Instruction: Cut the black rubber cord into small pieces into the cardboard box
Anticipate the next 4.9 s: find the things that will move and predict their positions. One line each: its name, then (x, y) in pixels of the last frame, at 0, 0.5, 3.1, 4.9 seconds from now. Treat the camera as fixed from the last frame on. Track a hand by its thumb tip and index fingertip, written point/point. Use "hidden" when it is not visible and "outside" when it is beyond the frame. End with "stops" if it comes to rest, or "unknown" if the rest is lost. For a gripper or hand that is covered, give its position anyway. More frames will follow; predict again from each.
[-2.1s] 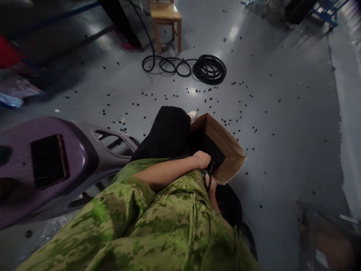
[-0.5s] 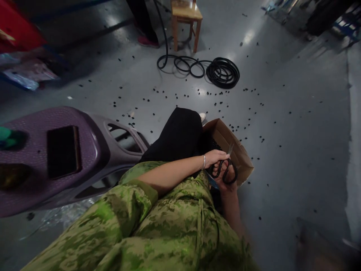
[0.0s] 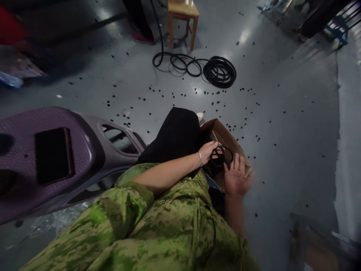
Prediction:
black-handled scissors: (221, 154) (229, 149) (221, 161) (217, 153)
left hand: (219, 142)/(220, 146) (221, 142)/(225, 143) (229, 155)/(232, 156) (220, 159)/(228, 152)
right hand: (253, 170)/(242, 155) (210, 164)/(216, 148) (224, 170)/(220, 161) (234, 171)/(230, 166)

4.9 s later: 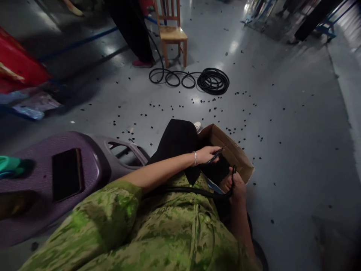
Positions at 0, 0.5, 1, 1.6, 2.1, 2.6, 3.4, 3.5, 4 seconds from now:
black-handled scissors: (214, 157) (221, 172) (219, 171) (216, 164) (219, 161) (222, 165) (226, 175) (225, 175) (219, 168)
black rubber cord: (217, 196) (218, 196) (214, 198) (210, 200) (200, 200) (208, 204) (213, 207) (212, 207) (214, 202)
left hand: (218, 162)/(225, 154) (215, 179)/(225, 167) (218, 180)/(225, 171) (223, 170)/(223, 165) (219, 168)/(221, 160) (221, 171)/(225, 162) (226, 186)/(229, 173) (227, 186)/(229, 173) (226, 172)/(228, 165)

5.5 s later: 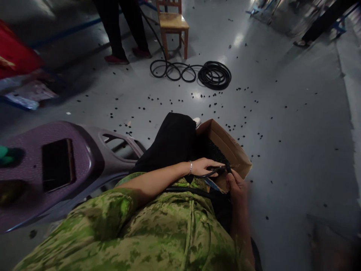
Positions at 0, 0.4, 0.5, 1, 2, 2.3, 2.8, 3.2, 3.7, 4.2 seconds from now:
black rubber cord: hidden (214, 196) (214, 197) (214, 197) (220, 194) (219, 194) (219, 192) stops
left hand: (218, 178)/(226, 166) (218, 177)/(227, 167) (218, 176)/(227, 167) (218, 177)/(225, 168) (218, 172)/(216, 168) (218, 172)/(215, 171) (219, 171)/(217, 169) (218, 170)/(213, 169) stops

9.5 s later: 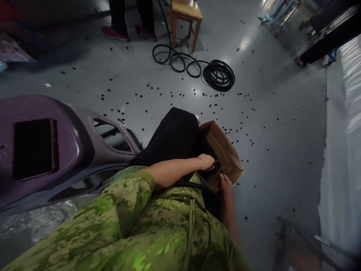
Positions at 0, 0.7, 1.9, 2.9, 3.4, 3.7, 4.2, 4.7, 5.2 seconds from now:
left hand: (213, 168)/(210, 165) (217, 170)/(217, 166) (217, 173)/(218, 169) (215, 173)/(213, 170) (214, 173)/(211, 170) stops

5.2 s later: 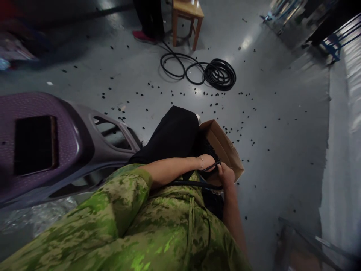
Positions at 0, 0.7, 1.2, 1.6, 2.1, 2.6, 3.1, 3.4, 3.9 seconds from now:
left hand: (214, 168)/(209, 167) (213, 169)/(208, 167) (215, 167)/(212, 164) (217, 169)/(215, 164) (217, 173)/(217, 169) (217, 172)/(216, 168) (214, 171)/(212, 167) stops
right hand: (219, 165)/(218, 163) (218, 165)/(218, 165) (227, 167)/(222, 167) (225, 173)/(223, 170) (228, 170)/(226, 167) (225, 171)/(224, 166) (226, 168)/(224, 164) (224, 168)/(222, 164) (223, 165)/(222, 161)

